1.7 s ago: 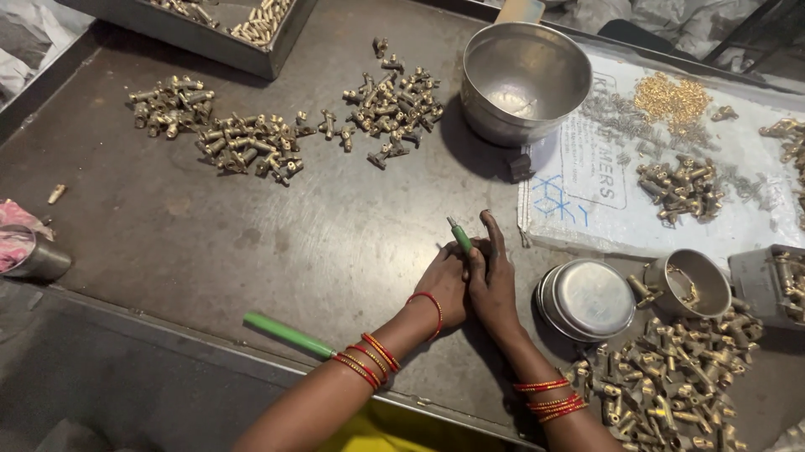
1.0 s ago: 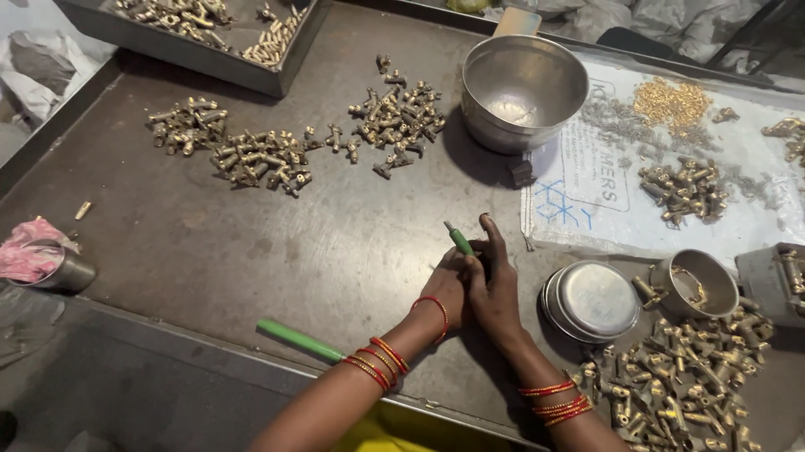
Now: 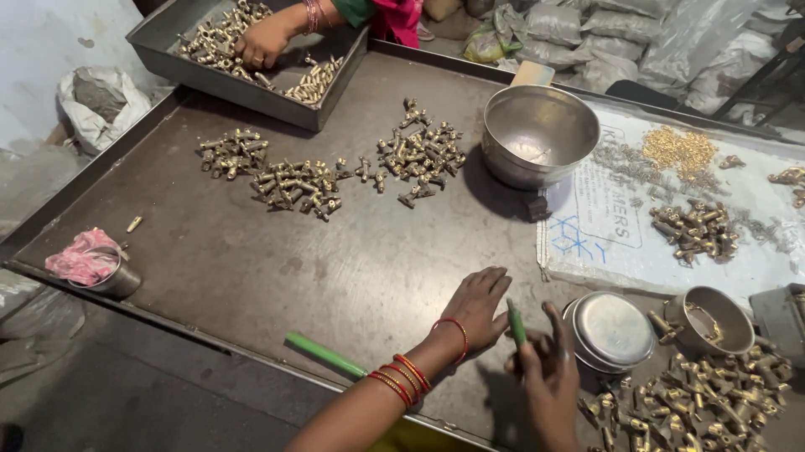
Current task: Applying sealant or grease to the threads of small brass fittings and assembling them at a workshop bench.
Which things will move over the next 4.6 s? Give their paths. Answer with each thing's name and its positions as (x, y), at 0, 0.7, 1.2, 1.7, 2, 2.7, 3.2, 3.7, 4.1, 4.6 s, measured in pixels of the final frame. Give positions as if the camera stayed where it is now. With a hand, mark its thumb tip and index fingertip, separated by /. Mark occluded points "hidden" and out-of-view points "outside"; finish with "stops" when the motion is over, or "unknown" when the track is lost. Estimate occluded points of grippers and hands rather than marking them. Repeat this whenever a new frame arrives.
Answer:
short green-handled tool: (518, 331) (478, 295) (469, 274) stops
left hand: (508, 313)/(506, 277) (503, 316)/(512, 289) (490, 303)/(497, 286) (483, 287)/(508, 277) (489, 292)/(511, 279) (482, 311)/(494, 283) (479, 284)/(504, 276) (489, 316)/(504, 288) stops
right hand: (524, 343)/(548, 307) (486, 309)/(507, 267) (477, 287)/(490, 248) (473, 287)/(484, 249) stops

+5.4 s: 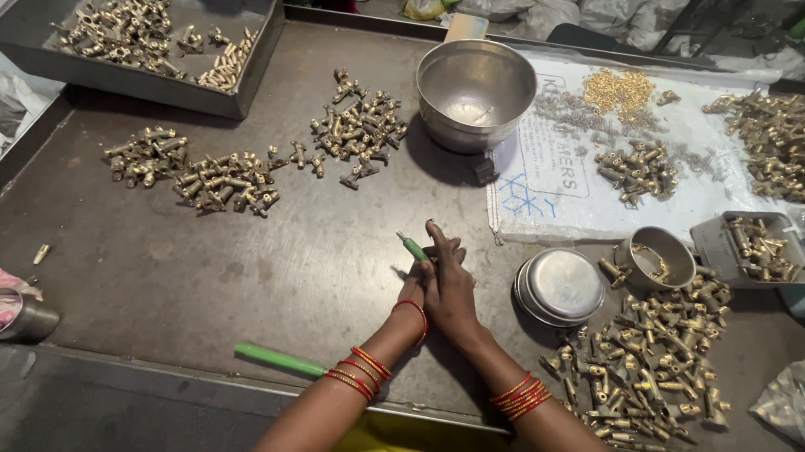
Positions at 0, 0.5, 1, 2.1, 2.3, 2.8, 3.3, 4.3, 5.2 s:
short green-handled tool: (419, 254) (418, 252) (418, 252) (417, 250) (417, 249) (416, 250) (415, 250) (413, 251) (403, 252)

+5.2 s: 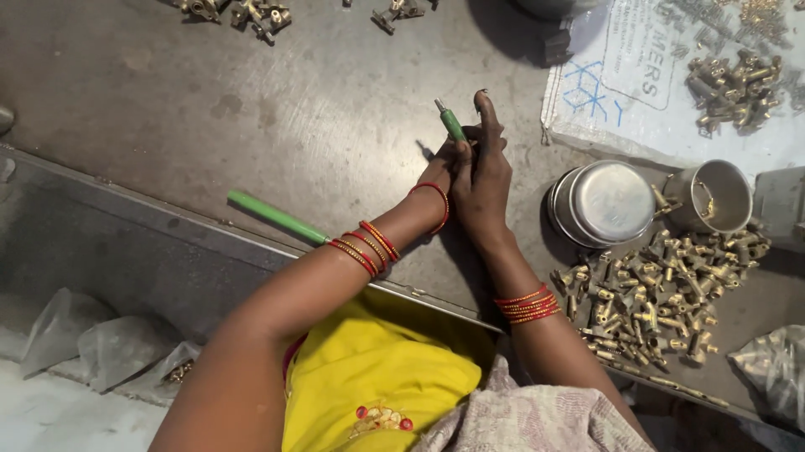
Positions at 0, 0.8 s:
left hand: (474, 173)/(491, 143) (471, 180)/(477, 159)

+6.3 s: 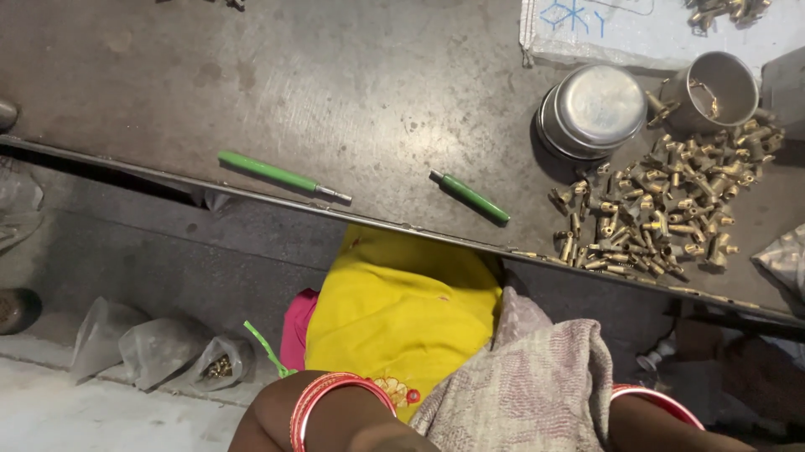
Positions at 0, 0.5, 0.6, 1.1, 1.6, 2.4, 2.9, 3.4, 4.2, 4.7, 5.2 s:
short green-handled tool: (470, 197) (470, 197) (470, 197) (470, 197) (470, 197) (470, 197) (473, 217) (465, 226) (463, 223) (464, 181) (435, 201)

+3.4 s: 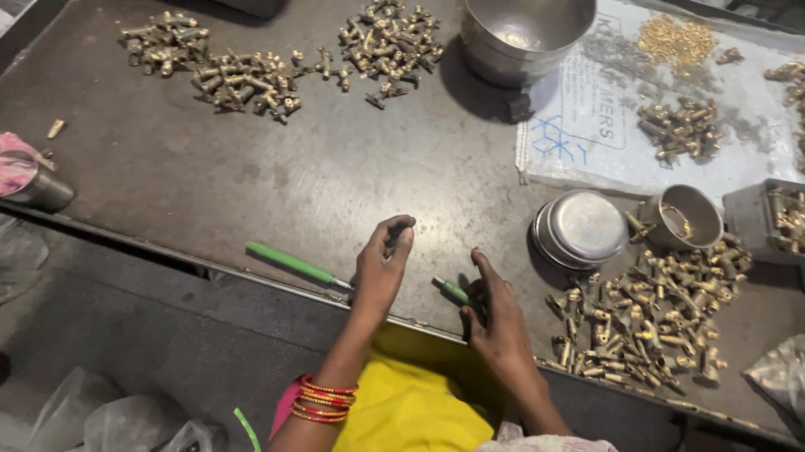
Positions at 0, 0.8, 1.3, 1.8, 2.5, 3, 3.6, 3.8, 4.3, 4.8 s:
short green-handled tool: (458, 294) (457, 292) (458, 258) (432, 274) (427, 274) (426, 275) (427, 275) (442, 276) (489, 326) (489, 326)
left hand: (408, 232)/(407, 221) (317, 215)/(370, 197) (320, 219)/(378, 205) (365, 219)/(387, 217) (364, 217)/(384, 214) (367, 216)/(388, 212) (366, 219)/(386, 215) (368, 219)/(385, 216) (373, 217)/(389, 215) (573, 270)/(569, 202)
right hand: (465, 311)/(478, 252) (466, 306)/(481, 249) (467, 262)/(482, 225) (437, 289)/(454, 240) (434, 287)/(450, 240) (435, 289)/(448, 241) (433, 288)/(452, 239) (444, 288)/(463, 234) (522, 316)/(529, 260) (629, 323)/(681, 302)

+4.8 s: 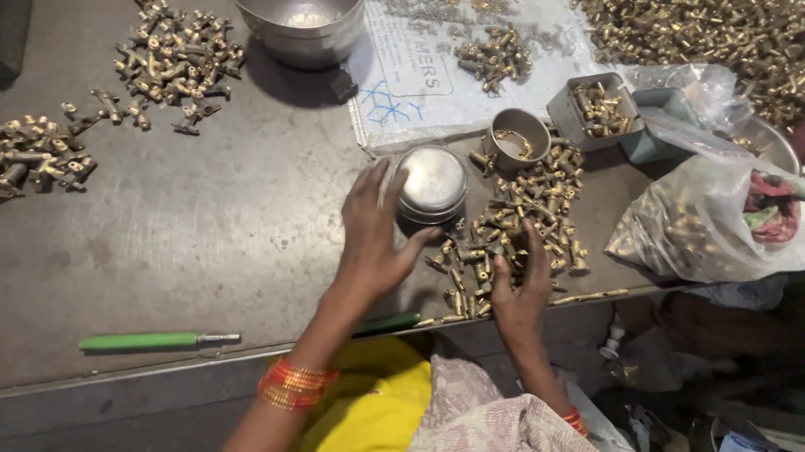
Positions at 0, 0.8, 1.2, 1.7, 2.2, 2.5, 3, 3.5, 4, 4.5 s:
round steel grease tin: (429, 183) (421, 175) (393, 221) (341, 221) (341, 226) (306, 209) (321, 220) (328, 229) (318, 225) (317, 227)
left hand: (432, 230)/(399, 168) (429, 180)/(400, 128) (354, 210)/(387, 186) (293, 222)/(322, 192) (275, 228)/(319, 194) (228, 223)/(275, 184) (251, 230)/(298, 189) (256, 232)/(303, 197) (235, 236)/(286, 198) (237, 237)/(287, 198)
right hand: (499, 256)/(529, 219) (495, 260)/(530, 213) (415, 268)/(437, 199) (418, 328)/(375, 259) (400, 335)/(388, 237) (402, 342)/(388, 254) (409, 349)/(386, 259) (412, 290)/(382, 234) (417, 329)/(392, 246) (439, 331)/(398, 242)

